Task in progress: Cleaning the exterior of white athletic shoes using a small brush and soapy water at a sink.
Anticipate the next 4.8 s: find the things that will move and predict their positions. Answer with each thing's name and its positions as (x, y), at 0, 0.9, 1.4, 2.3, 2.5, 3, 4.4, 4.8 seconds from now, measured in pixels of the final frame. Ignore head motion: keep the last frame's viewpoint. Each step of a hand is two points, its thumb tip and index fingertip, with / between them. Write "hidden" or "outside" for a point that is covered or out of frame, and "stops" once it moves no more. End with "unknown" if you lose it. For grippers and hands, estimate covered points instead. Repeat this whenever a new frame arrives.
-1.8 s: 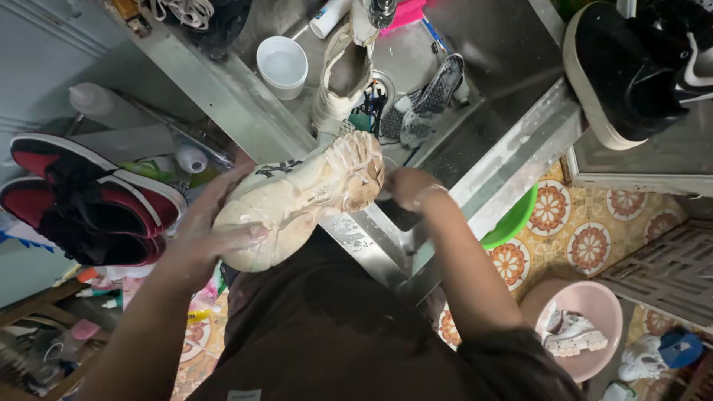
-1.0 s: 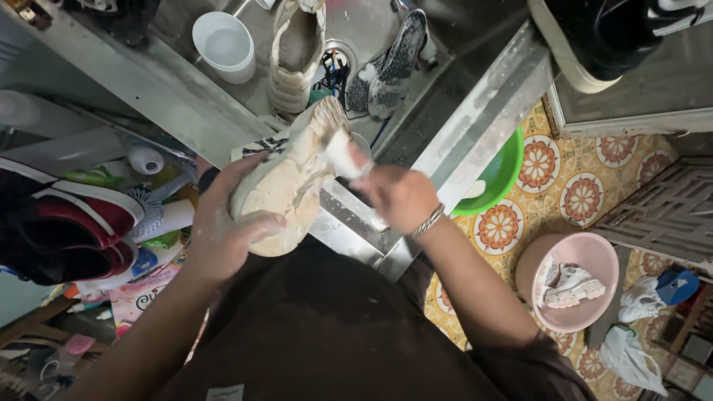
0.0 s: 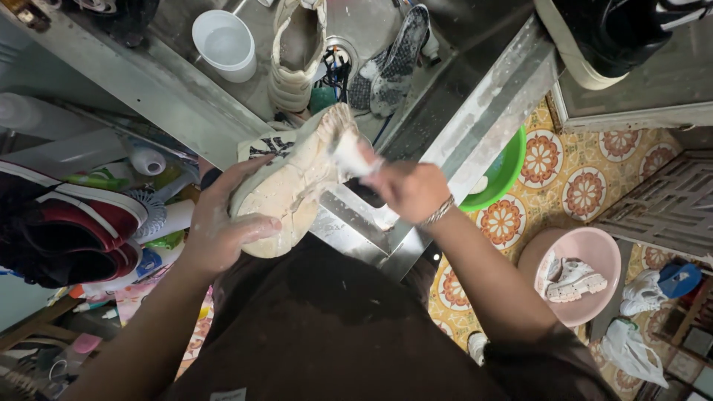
cream-white sneaker with NY logo: (290, 180) (297, 172) (299, 173) (299, 155) (302, 168) (302, 174) (324, 194) (324, 188)
white scrub brush with blue bristles: (359, 162) (361, 159) (362, 166) (343, 172) (362, 163) (361, 167) (393, 176) (399, 173)
left hand: (273, 226)/(272, 161) (279, 220)/(275, 164) (283, 222)/(276, 165) (261, 200)/(274, 168) (259, 199)/(274, 178) (251, 199)/(276, 172) (285, 223)/(304, 190) (285, 219)/(303, 188)
right hand: (370, 190)/(368, 184) (357, 187)/(355, 180) (360, 193)/(359, 165) (352, 196)/(355, 161) (364, 191)/(362, 172) (359, 193)/(360, 169) (403, 199)/(398, 184) (401, 199)/(405, 171)

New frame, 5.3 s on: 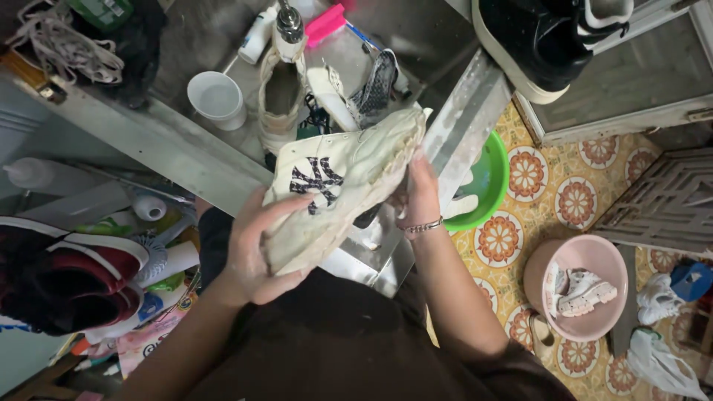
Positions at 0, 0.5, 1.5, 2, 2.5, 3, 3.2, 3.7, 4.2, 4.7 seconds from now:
cream-white sneaker with NY logo: (340, 184) (307, 198) (312, 198) (312, 197) (313, 201) (313, 201) (317, 202) (324, 197) (343, 200) (350, 202)
white scrub brush with blue bristles: (366, 194) (352, 195) (351, 210) (365, 198) (368, 194) (364, 192) (356, 199) (366, 214) (378, 232) (382, 228)
left hand: (299, 267)/(302, 198) (301, 260)/(299, 199) (306, 261)/(309, 199) (300, 258)/(306, 195) (294, 254)/(304, 193) (295, 251)/(306, 191) (298, 254)/(307, 194) (317, 268)/(321, 208) (335, 273)/(346, 203) (336, 278)/(353, 205)
right hand: (422, 151)/(397, 153) (358, 217)/(356, 184) (359, 227)/(349, 203) (372, 219)/(365, 206) (373, 214)/(365, 195) (366, 218)/(362, 193) (365, 217)/(366, 199) (375, 233)/(373, 204) (387, 250)/(385, 223) (392, 247)/(390, 222)

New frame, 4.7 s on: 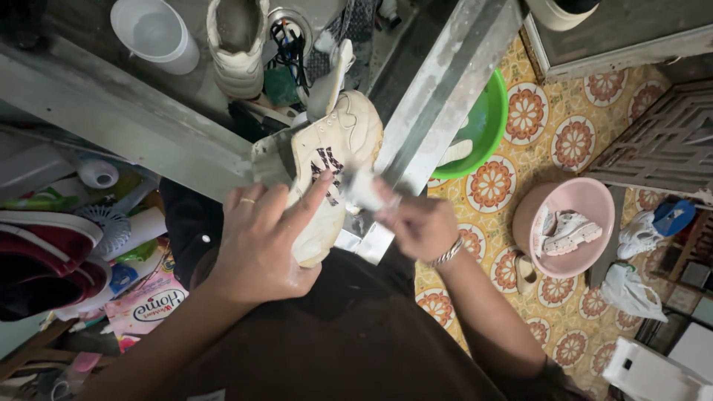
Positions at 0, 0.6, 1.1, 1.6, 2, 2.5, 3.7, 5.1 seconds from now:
cream-white sneaker with NY logo: (325, 167) (327, 166) (327, 166) (328, 165) (335, 168) (332, 169) (226, 148) (307, 126)
white scrub brush with blue bristles: (367, 193) (380, 171) (379, 180) (373, 181) (358, 208) (357, 202) hidden (405, 17)
left hand: (314, 254)/(328, 172) (316, 249)/(335, 167) (314, 249)/(337, 168) (315, 251)/(337, 167) (322, 248)/(318, 153) (317, 250)/(312, 151) (197, 233)/(169, 146) (279, 199)/(207, 93)
right hand: (378, 213)/(375, 186) (387, 203)/(384, 188) (393, 212)/(385, 203) (389, 213)/(380, 202) (377, 223)/(369, 198) (380, 216)/(376, 197) (329, 149)/(332, 146) (355, 96)/(366, 34)

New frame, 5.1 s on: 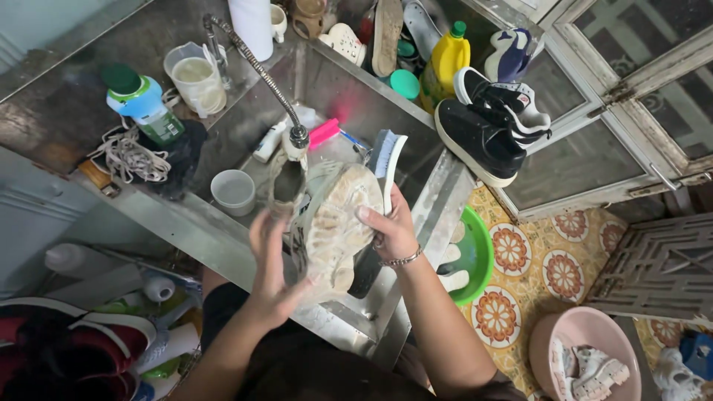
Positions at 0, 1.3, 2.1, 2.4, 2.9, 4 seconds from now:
cream-white sneaker with NY logo: (332, 228) (345, 234) (342, 234) (341, 235) (339, 234) (351, 243)
white scrub brush with blue bristles: (387, 169) (399, 201) (406, 201) (408, 186) (404, 189) (413, 183)
left hand: (313, 274)/(279, 210) (366, 244)/(369, 201) (370, 245)/(371, 199) (369, 248)/(369, 206) (370, 243)/(369, 198) (366, 263)/(364, 211)
right hand: (361, 210)/(366, 179) (391, 223)/(406, 181) (377, 223)/(381, 192) (390, 185)/(395, 190) (379, 192)/(389, 186) (385, 191)/(391, 193)

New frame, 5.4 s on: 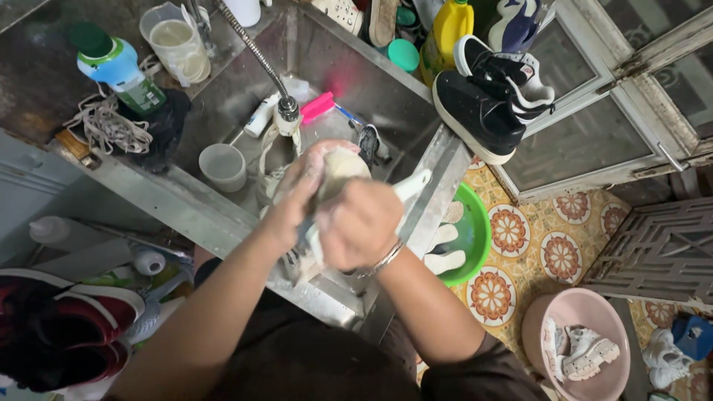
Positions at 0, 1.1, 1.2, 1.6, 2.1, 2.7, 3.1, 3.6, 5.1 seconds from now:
cream-white sneaker with NY logo: (323, 200) (304, 197) (305, 205) (300, 197) (300, 203) (296, 199) (298, 197) (300, 196) (311, 199)
white scrub brush with blue bristles: (362, 212) (343, 210) (348, 186) (338, 222) (344, 208) (338, 220) (341, 222) (341, 235) (352, 225)
left hand: (313, 155)/(348, 152) (299, 149)/(312, 140) (296, 152)/(309, 141) (283, 151)/(297, 139) (285, 152)/(295, 138) (288, 158)/(284, 139) (314, 176)/(297, 136) (312, 171)/(296, 133) (319, 179)/(302, 136)
right hand: (318, 221)/(330, 224) (340, 181)/(345, 200) (355, 161)/(360, 183) (338, 181)/(345, 202) (350, 175)/(350, 194) (340, 188)/(338, 200) (329, 210)/(324, 216) (338, 206)/(338, 213) (347, 216)/(340, 221)

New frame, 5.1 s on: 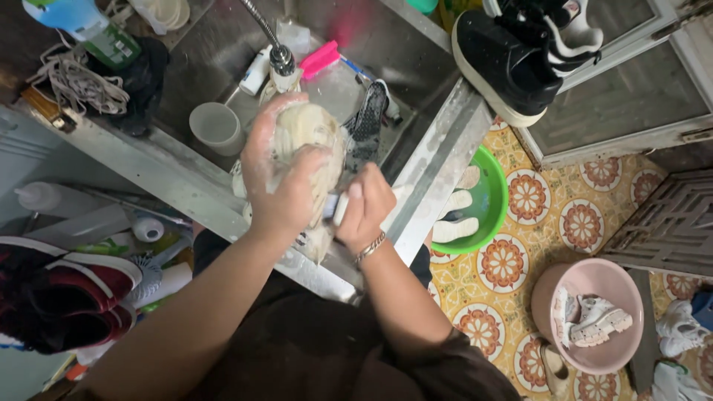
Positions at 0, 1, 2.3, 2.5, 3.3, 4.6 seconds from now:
cream-white sneaker with NY logo: (309, 176) (320, 181) (340, 203) (345, 206) (351, 211) (303, 222)
white scrub brush with blue bristles: (356, 204) (369, 200) (417, 187) (421, 166) (411, 198) (366, 200)
left hand: (317, 152)/(298, 100) (325, 157)/(314, 115) (353, 167)/(362, 140) (353, 169)/(365, 143) (350, 180)/(360, 151) (316, 223)/(284, 172)
right hand: (351, 194)/(343, 199) (377, 170)/(373, 179) (389, 168)/(396, 168) (399, 148)/(411, 153) (404, 175)/(411, 185) (372, 183)/(364, 173)

